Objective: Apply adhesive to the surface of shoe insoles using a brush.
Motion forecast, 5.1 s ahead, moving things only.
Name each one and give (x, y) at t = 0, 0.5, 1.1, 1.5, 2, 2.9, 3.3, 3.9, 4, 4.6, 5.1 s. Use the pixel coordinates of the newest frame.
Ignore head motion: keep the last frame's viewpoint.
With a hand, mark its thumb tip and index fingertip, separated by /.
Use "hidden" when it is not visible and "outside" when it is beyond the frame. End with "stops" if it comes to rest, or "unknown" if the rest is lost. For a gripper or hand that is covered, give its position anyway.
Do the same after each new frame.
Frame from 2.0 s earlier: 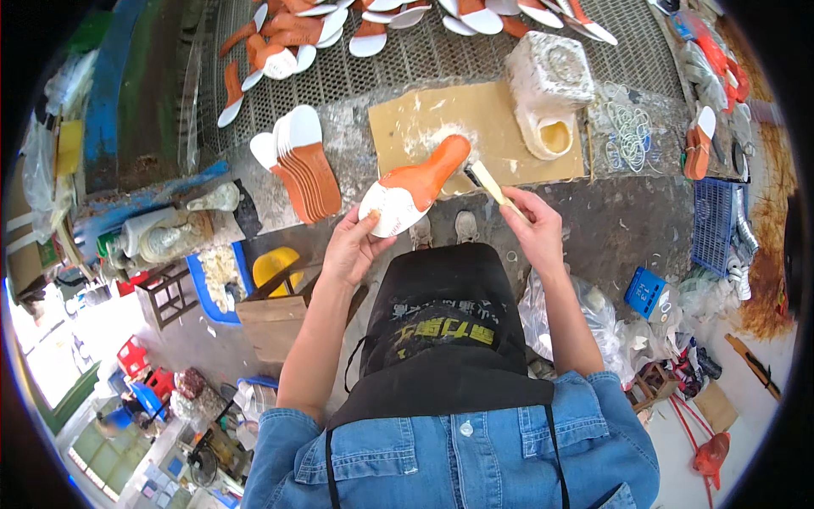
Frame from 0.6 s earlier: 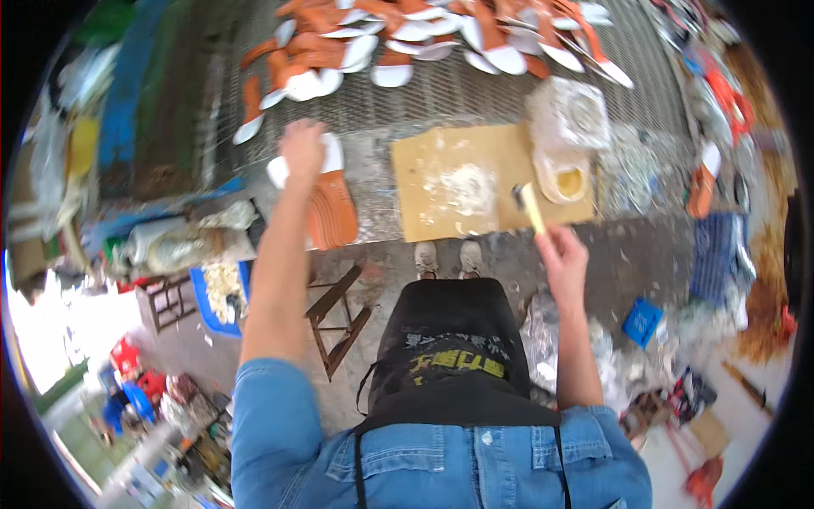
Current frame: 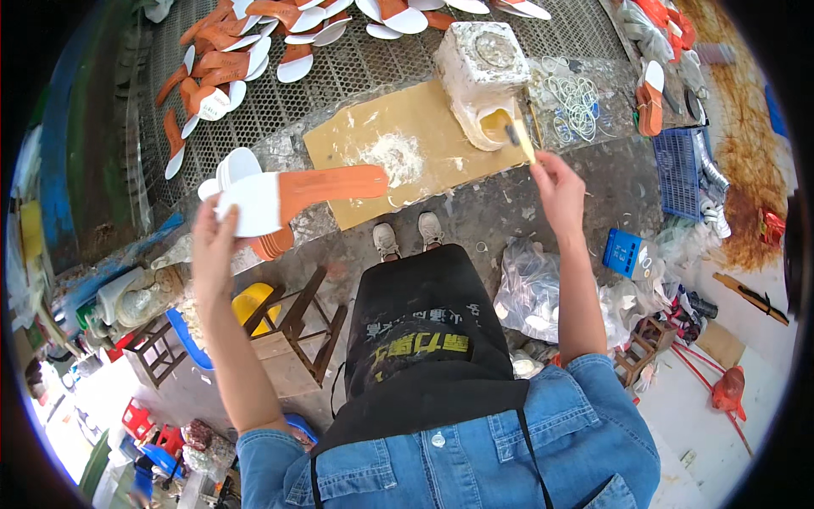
cream-handled glue brush: (527, 145) (375, 176) (416, 154) (424, 196) (401, 160) (401, 227) (466, 168) (501, 168) (506, 164) (400, 169) (404, 157)
orange and white insole: (300, 192) (347, 191) (348, 194) (350, 192) (351, 195) (352, 195) (361, 191) (352, 188) (348, 191) (355, 206) (349, 207)
left hand: (234, 205)/(235, 191) (318, 218)/(311, 201) (325, 224)/(314, 200) (320, 222)/(312, 201) (317, 228)/(311, 205) (324, 225)/(316, 202) (344, 237)/(314, 190) (304, 212)/(306, 195) (301, 213)/(304, 197) (325, 217)/(327, 202) (315, 223)/(316, 205)
right hand: (528, 172)/(530, 160) (393, 198)/(387, 176) (423, 177)/(422, 158) (431, 219)/(433, 200) (416, 178)/(414, 163) (416, 241)/(407, 228) (480, 200)/(473, 184) (517, 187)/(517, 172) (516, 187)/(515, 173) (412, 177)/(401, 157) (425, 172)/(417, 154)

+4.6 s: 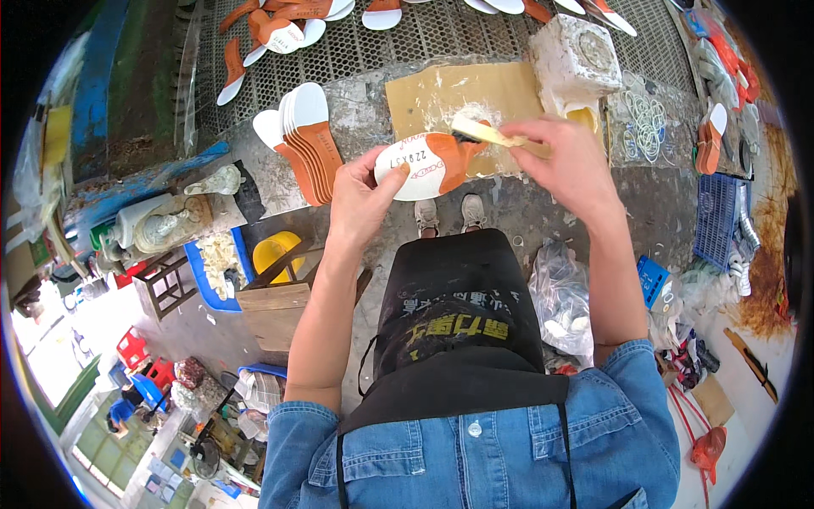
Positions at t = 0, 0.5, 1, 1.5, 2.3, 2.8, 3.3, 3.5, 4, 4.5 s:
cream-handled glue brush: (496, 136) (491, 127) (482, 210) (508, 164) (502, 131) (492, 166) (525, 159) (511, 173) (506, 171) (588, 144)
orange and white insole: (443, 162) (431, 164) (434, 160) (433, 169) (430, 177) (430, 164) (425, 154) outside hidden hidden
orange and white insole: (318, 139) (318, 139) (318, 139) (318, 139) (318, 139) (318, 139) (318, 139) (318, 139) (318, 139) (323, 88)
left hand: (403, 167)/(407, 154) (388, 172)/(391, 154) (389, 190)/(393, 175) (386, 207)/(390, 194) (381, 192)/(385, 174) (381, 204)/(393, 192) (378, 171)/(387, 152) (499, 19)/outside (317, 82)/(316, 77) (272, 90)/(263, 85)
right hand: (507, 148)/(499, 125) (510, 148)/(504, 128) (499, 224)/(498, 201) (514, 185)/(518, 168) (515, 152)/(508, 134) (504, 184)/(503, 166) (529, 178)/(534, 160) (518, 193)/(523, 178) (520, 197)/(520, 189) (600, 163)/(603, 150)

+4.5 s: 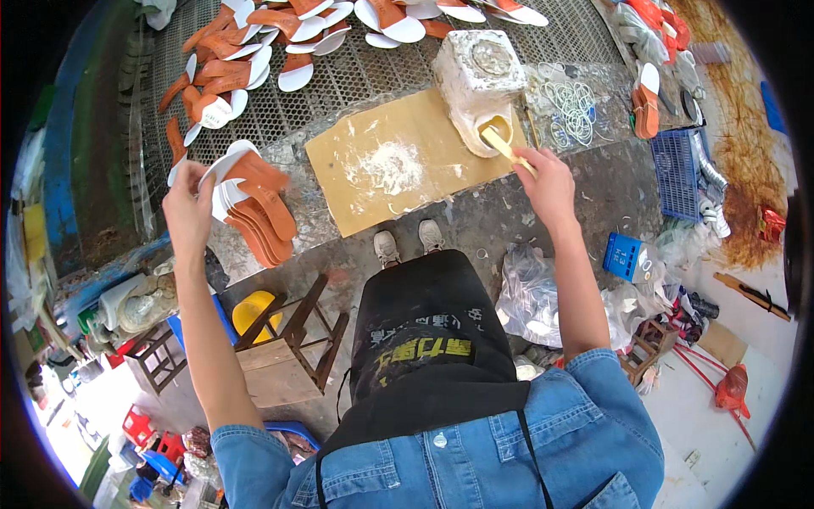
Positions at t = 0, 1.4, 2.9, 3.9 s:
cream-handled glue brush: (506, 150) (388, 168) (405, 213) (522, 155)
orange and white insole: (248, 165) (361, 198) (361, 194) (367, 199)
left hand: (206, 175)/(198, 172) (332, 234)/(319, 210) (325, 232)/(317, 211) (351, 260)/(338, 221)
right hand: (522, 165)/(523, 151) (405, 186)/(401, 167) (427, 217)/(423, 197) (528, 168)/(529, 152)

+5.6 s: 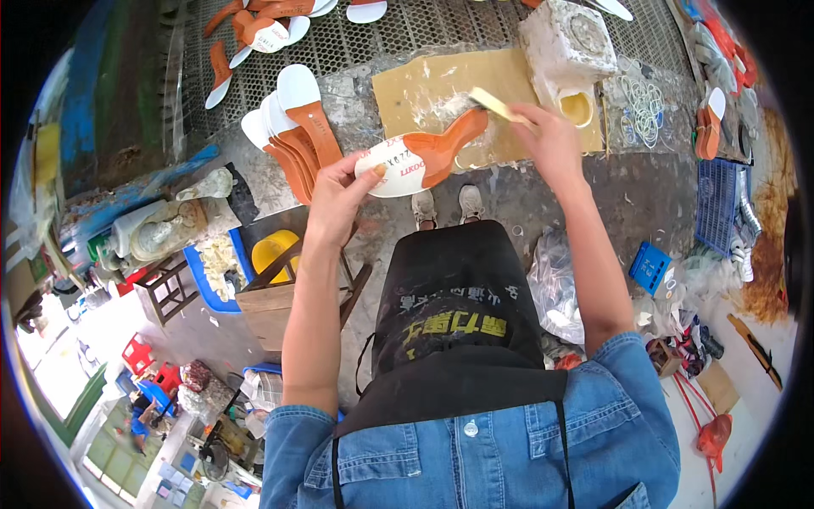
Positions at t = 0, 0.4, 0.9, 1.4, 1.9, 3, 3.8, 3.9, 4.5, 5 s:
cream-handled glue brush: (502, 109) (480, 171) (487, 146) (444, 143) (491, 133) (484, 110) (496, 108) (502, 124) (472, 149) (298, 240)
orange and white insole: (426, 155) (422, 153) (415, 159) (411, 165) (416, 155) (408, 155) (408, 161) (400, 158) hidden hidden
left hand: (379, 169)/(383, 157) (380, 191)/(382, 177) (374, 202)/(378, 188) (365, 187)/(365, 172) (376, 196)/(379, 179) (360, 190)/(363, 175) (358, 194)/(363, 181) (352, 187)/(357, 172) (421, 140)/(417, 130) (400, 363)/(395, 356)
right hand: (516, 133)/(511, 113) (495, 193)/(496, 170) (500, 166)/(504, 148) (475, 144)/(469, 128) (500, 160)/(500, 142) (493, 126)/(494, 114) (507, 127)/(510, 111) (513, 147)/(516, 132) (490, 177)/(497, 176) (328, 237)/(327, 230)

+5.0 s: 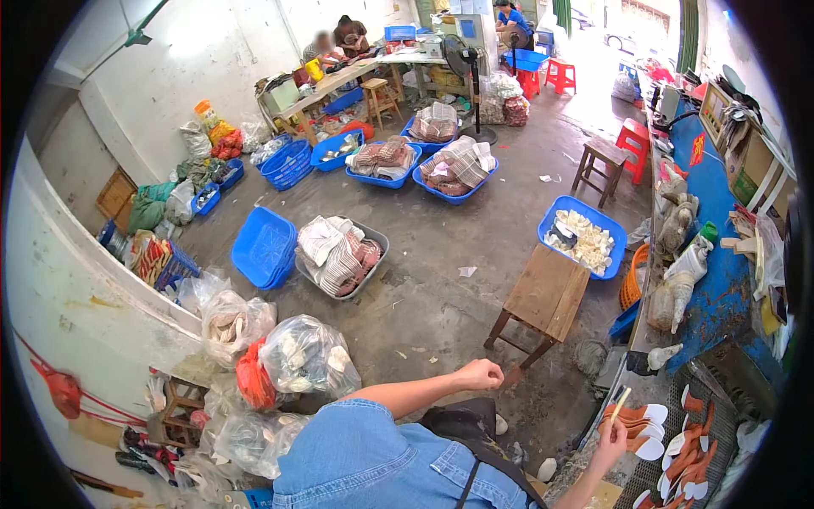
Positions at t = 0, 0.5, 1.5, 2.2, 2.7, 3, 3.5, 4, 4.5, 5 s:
cream-handled glue brush: (617, 410) (601, 457) (582, 412) (583, 405) (597, 443) (591, 486) outside (556, 508) outside outside
orange and white insole: (636, 447) (636, 447) (636, 447) (636, 447) (636, 447) (636, 447) (636, 447) (636, 447) (660, 463) (606, 488)
left hand: (499, 386)/(502, 383) (511, 407)/(515, 403) (260, 306)/(321, 315) (175, 457)/outside (475, 363)/(513, 384) (551, 447)/(567, 436) (599, 411)/(605, 407) (642, 448)/(656, 447) (682, 441)/(682, 440) (626, 462)/(626, 465)
right hand: (604, 426)/(605, 427) (589, 468)/(588, 469) (576, 430)/(579, 428) (575, 418)/(576, 416) (588, 454)/(590, 452) (581, 495)/(581, 494) outside (547, 508)/outside outside outside

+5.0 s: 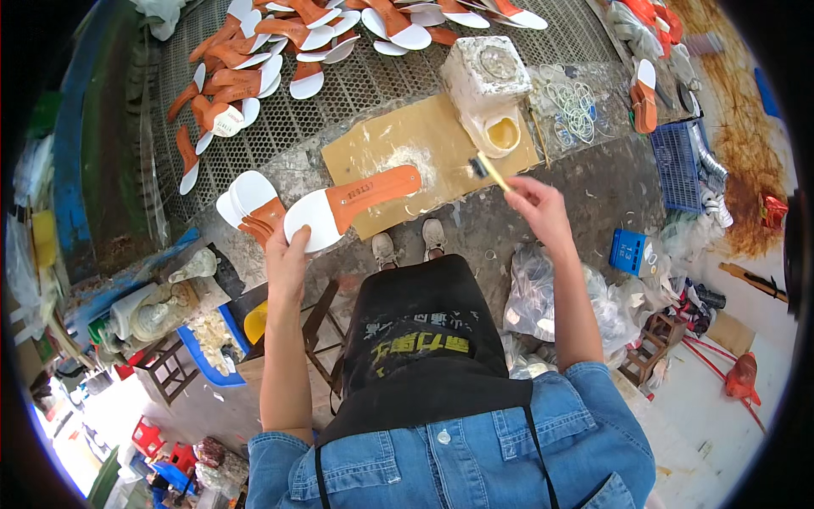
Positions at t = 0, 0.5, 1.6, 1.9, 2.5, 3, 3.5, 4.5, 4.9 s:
cream-handled glue brush: (495, 174) (420, 178) (449, 172) (419, 214) (401, 179) (433, 194) (395, 236) (514, 155) (524, 161)
orange and white insole: (350, 204) (372, 196) (367, 199) (368, 199) (360, 201) (367, 192) (366, 191) (381, 191) (360, 186)
left hand: (305, 227)/(304, 207) (338, 224)/(334, 207) (337, 231)/(332, 210) (334, 229)/(332, 209) (325, 232)/(323, 211) (334, 225)/(330, 203) (333, 222)/(330, 201) (339, 235)/(337, 207) (317, 207)/(322, 194)
right hand: (509, 195)/(509, 180) (441, 204)/(440, 184) (449, 195)/(452, 179) (430, 235)/(433, 218) (417, 198)/(416, 182) (438, 215)/(441, 200) (411, 250)/(404, 236) (527, 171)/(530, 158) (522, 186)/(523, 176)

